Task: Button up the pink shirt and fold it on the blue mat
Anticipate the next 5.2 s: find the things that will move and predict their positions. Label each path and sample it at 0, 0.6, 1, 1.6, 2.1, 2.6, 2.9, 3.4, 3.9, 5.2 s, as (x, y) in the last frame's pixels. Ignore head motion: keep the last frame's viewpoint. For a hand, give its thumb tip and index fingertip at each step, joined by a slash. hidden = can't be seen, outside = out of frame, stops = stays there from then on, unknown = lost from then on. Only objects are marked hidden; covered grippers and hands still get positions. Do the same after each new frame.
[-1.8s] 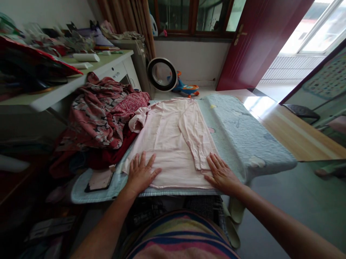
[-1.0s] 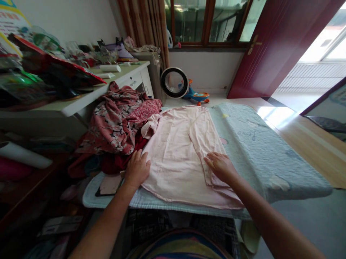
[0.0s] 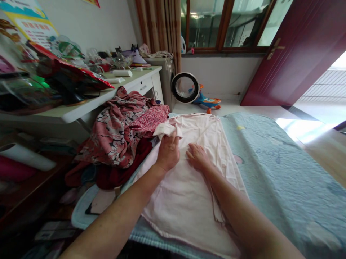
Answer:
pale pink long-sleeved shirt: (188, 171) (188, 169) (189, 168) (187, 167) (187, 163) (187, 161) (187, 161) (188, 160) (187, 160) hidden
left hand: (178, 147)/(180, 138) (178, 153)/(172, 142) (165, 142)/(166, 137) (184, 148)/(180, 140) (183, 136)/(180, 131) (188, 130)/(186, 125) (186, 124)/(182, 122) (185, 121)/(181, 118) (179, 116)/(179, 115) unknown
right hand: (188, 152)/(188, 146) (190, 153)/(186, 143) (190, 155)/(185, 144) (192, 152)/(188, 146) (199, 147)/(196, 141) (199, 148)/(196, 144) stops

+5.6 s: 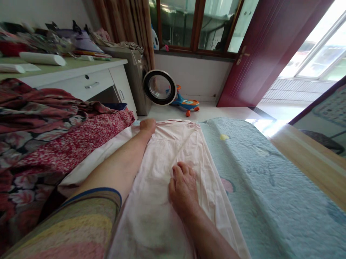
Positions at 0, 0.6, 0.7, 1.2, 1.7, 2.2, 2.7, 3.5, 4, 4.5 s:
pale pink long-sleeved shirt: (162, 182) (161, 184) (161, 184) (161, 183) (161, 185) (158, 196) (151, 222) (152, 234) (151, 236) (155, 240)
left hand: (153, 123)/(154, 123) (155, 131)/(154, 128) (157, 130)/(155, 128) (166, 129)/(164, 125) (163, 136)/(161, 130) (152, 159)/(151, 149) (122, 206)/(133, 193) outside outside/(83, 230) (122, 231)/(131, 200)
right hand: (175, 179)/(171, 170) (174, 179)/(171, 170) (174, 179)/(171, 170) (175, 179)/(171, 170) (175, 179)/(171, 170) (175, 179)/(172, 171) (174, 180)/(172, 174) (178, 185)/(178, 174) outside/(187, 234) (165, 239)/(162, 216)

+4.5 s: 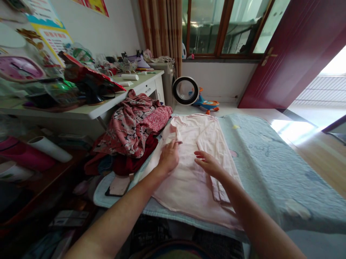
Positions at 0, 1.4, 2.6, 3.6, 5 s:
pale pink long-sleeved shirt: (190, 162) (191, 165) (203, 165) (207, 165) (207, 161)
left hand: (176, 155)/(179, 145) (156, 162)/(157, 158) (183, 185)/(189, 182) (180, 180)/(189, 172) (178, 198)/(182, 185)
right hand: (196, 159)/(194, 154) (204, 151)/(206, 146) (253, 136)/(250, 136) (232, 126)/(231, 127) (191, 187)/(188, 172)

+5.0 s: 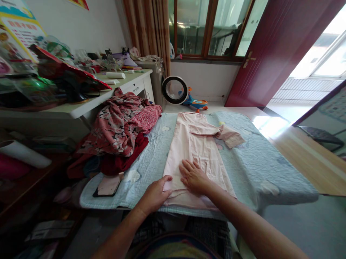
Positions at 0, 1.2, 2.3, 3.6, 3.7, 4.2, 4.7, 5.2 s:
left hand: (169, 190)/(173, 179) (199, 198)/(202, 194) (210, 187)/(214, 185) (175, 181)/(175, 166) (176, 182)/(175, 166) (177, 178)/(176, 168) (186, 132)/(186, 127) (190, 137)/(187, 131)
right hand: (181, 179)/(178, 166) (220, 179)/(218, 182) (222, 176)/(218, 175) (184, 163)/(183, 152) (184, 157)/(184, 148) (195, 132)/(193, 132) (197, 129)/(195, 128) (197, 130)/(198, 124)

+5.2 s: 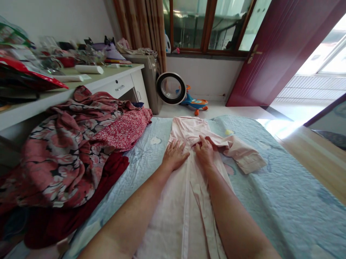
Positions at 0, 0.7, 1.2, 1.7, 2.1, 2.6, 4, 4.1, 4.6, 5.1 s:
pale pink long-sleeved shirt: (188, 180) (187, 172) (187, 168) (188, 165) (187, 168) stops
left hand: (189, 154)/(185, 144) (181, 134)/(179, 132) (179, 123)/(181, 118) unknown
right hand: (199, 144)/(200, 136) (196, 142)/(194, 143) stops

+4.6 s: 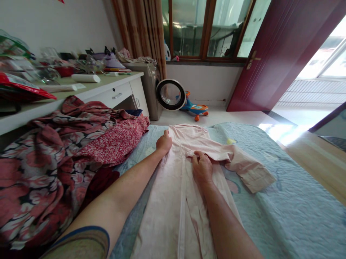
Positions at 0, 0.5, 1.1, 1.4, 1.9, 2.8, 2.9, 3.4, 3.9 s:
pale pink long-sleeved shirt: (185, 186) (184, 185) (183, 182) (184, 183) (184, 186) (185, 198) (185, 198) (183, 196) (182, 193)
left hand: (170, 138)/(168, 133) (172, 133)/(176, 129) (173, 130)/(172, 128) (171, 132)/(171, 129) (177, 142)/(174, 137) (162, 168)/(164, 158) (164, 170)/(169, 163) (172, 159)/(173, 156) (175, 157)/(176, 152)
right hand: (195, 156)/(194, 153) (195, 156)/(194, 153) (195, 156)/(194, 153) (195, 156)/(194, 152) (197, 156)/(194, 153) (196, 156)/(194, 151) (191, 157)/(188, 151) (178, 164)/(178, 158) (177, 164)/(177, 158)

